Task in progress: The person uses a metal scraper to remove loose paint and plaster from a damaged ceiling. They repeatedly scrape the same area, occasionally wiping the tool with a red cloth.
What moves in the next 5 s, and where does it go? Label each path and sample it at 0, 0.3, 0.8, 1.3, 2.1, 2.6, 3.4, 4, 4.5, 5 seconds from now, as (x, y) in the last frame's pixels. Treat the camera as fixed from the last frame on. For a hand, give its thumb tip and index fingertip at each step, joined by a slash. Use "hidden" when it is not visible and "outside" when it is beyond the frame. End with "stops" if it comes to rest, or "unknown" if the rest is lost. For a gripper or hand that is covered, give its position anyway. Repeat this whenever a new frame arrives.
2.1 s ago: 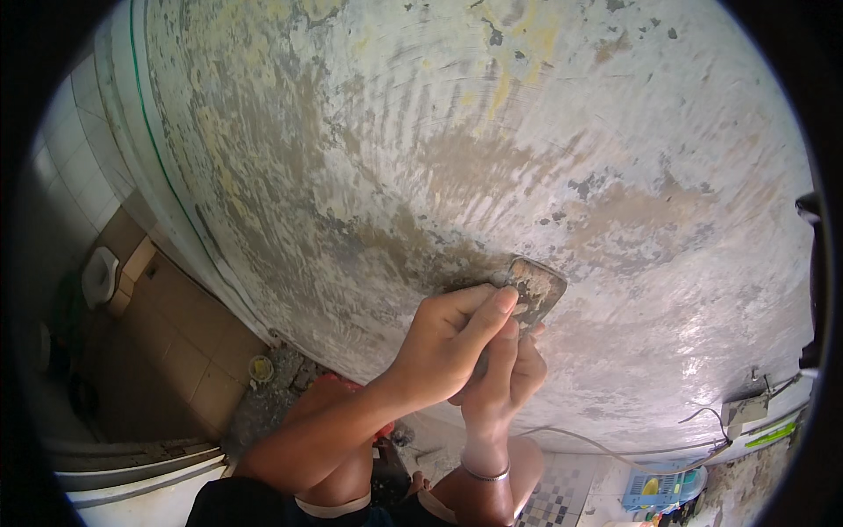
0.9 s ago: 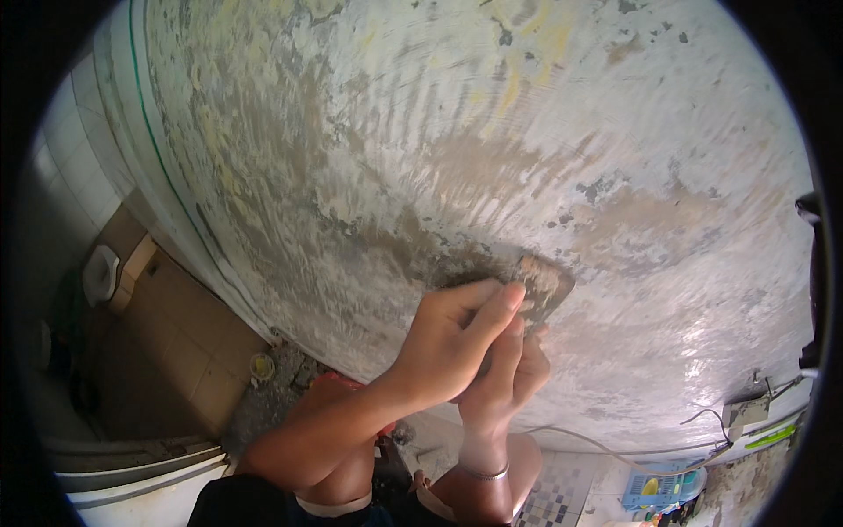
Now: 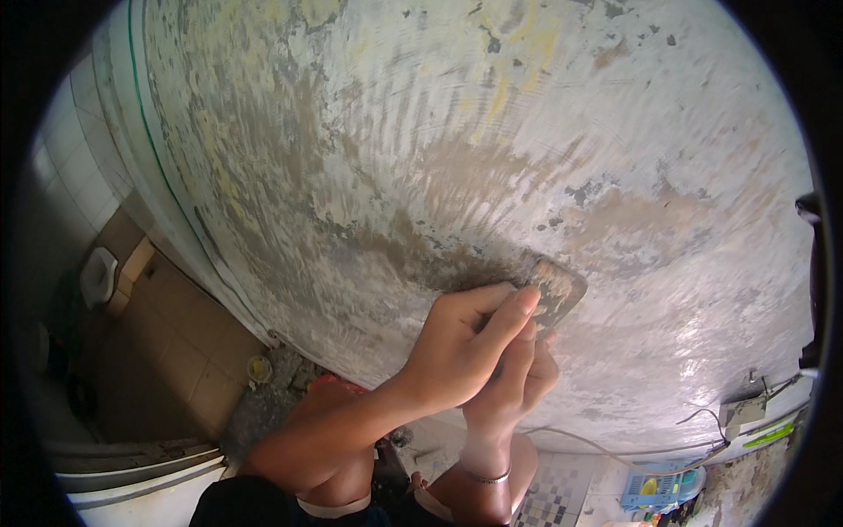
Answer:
metal paint scraper: (552, 291) (546, 293) (545, 278) (544, 266) (553, 268) (557, 257) (562, 269) (569, 252) (570, 249) (578, 256)
left hand: (533, 294)/(514, 338) (528, 293)/(511, 339) (526, 281)/(507, 329) (520, 271)/(500, 322) (534, 267)/(512, 320) (533, 260)/(510, 316) (547, 271)/(529, 322) (549, 253)/(529, 312) (552, 248)/(531, 308) (564, 250)/(540, 310)
right hand: (525, 323)/(489, 337) (522, 321)/(485, 349) (520, 308)/(486, 348) (519, 303)/(478, 334) (529, 299)/(487, 340) (531, 294)/(491, 336) (543, 297)/(500, 337) (544, 290)/(502, 335) (548, 283)/(501, 328) (554, 287)/(507, 334)

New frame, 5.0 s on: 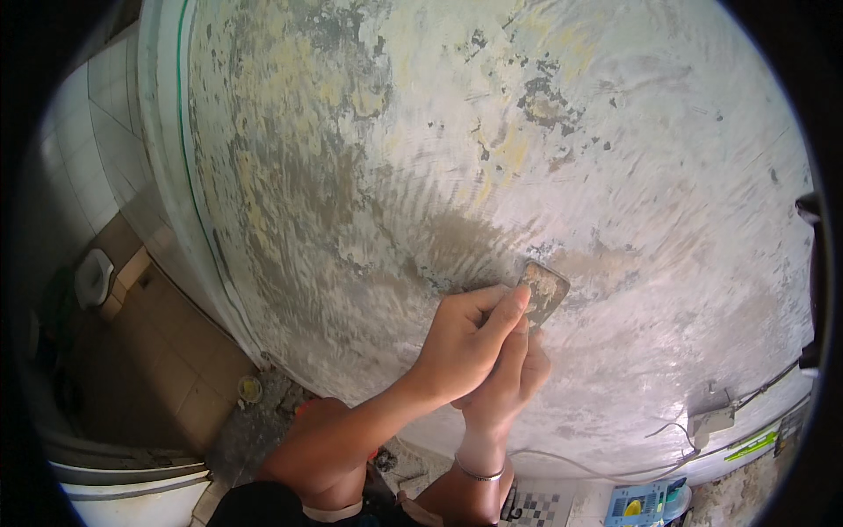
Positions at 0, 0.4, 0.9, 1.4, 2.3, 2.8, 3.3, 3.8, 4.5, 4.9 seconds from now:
metal paint scraper: (540, 292) (547, 286) (556, 275) (553, 273) (537, 283) (531, 287) (533, 288) (531, 291) (318, 354) (293, 389)
left hand: (527, 289)/(510, 333) (530, 291)/(515, 334) (539, 280)/(521, 326) (533, 280)/(516, 324) (525, 281)/(510, 326) (517, 283)/(501, 325) (518, 282)/(500, 326) (518, 286)/(503, 329) (281, 351)/(292, 364) (247, 354)/(250, 355)
right hand: (522, 316)/(486, 351) (528, 315)/(491, 349) (534, 307)/(498, 338) (527, 308)/(491, 341) (520, 309)/(486, 344) (516, 309)/(479, 344) (518, 307)/(480, 341) (514, 313)/(482, 347) (327, 368)/(340, 375) (309, 397)/(313, 399)

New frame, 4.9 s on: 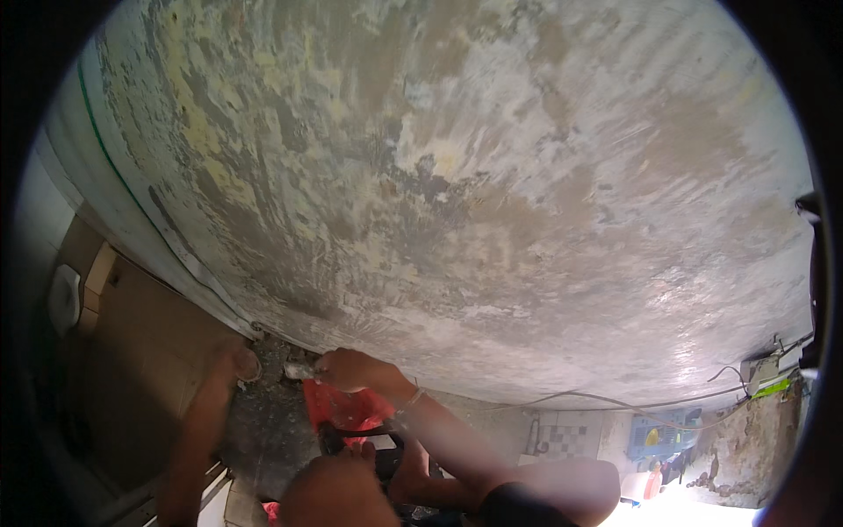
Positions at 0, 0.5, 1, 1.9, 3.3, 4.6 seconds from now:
metal paint scraper: (302, 372) hidden hidden (486, 333) (495, 320) (517, 314)
left hand: (235, 339)/(239, 338) (208, 346)/(208, 342) (325, 394)/(320, 384) (439, 354)/(422, 347) (487, 328)/(478, 356) (510, 321)/(495, 354)
right hand: (324, 378)/(327, 378) (395, 422)/(397, 419) (388, 417)/(393, 413) (485, 351)/(462, 351) (482, 339)/(463, 360) (500, 334)/(477, 361)

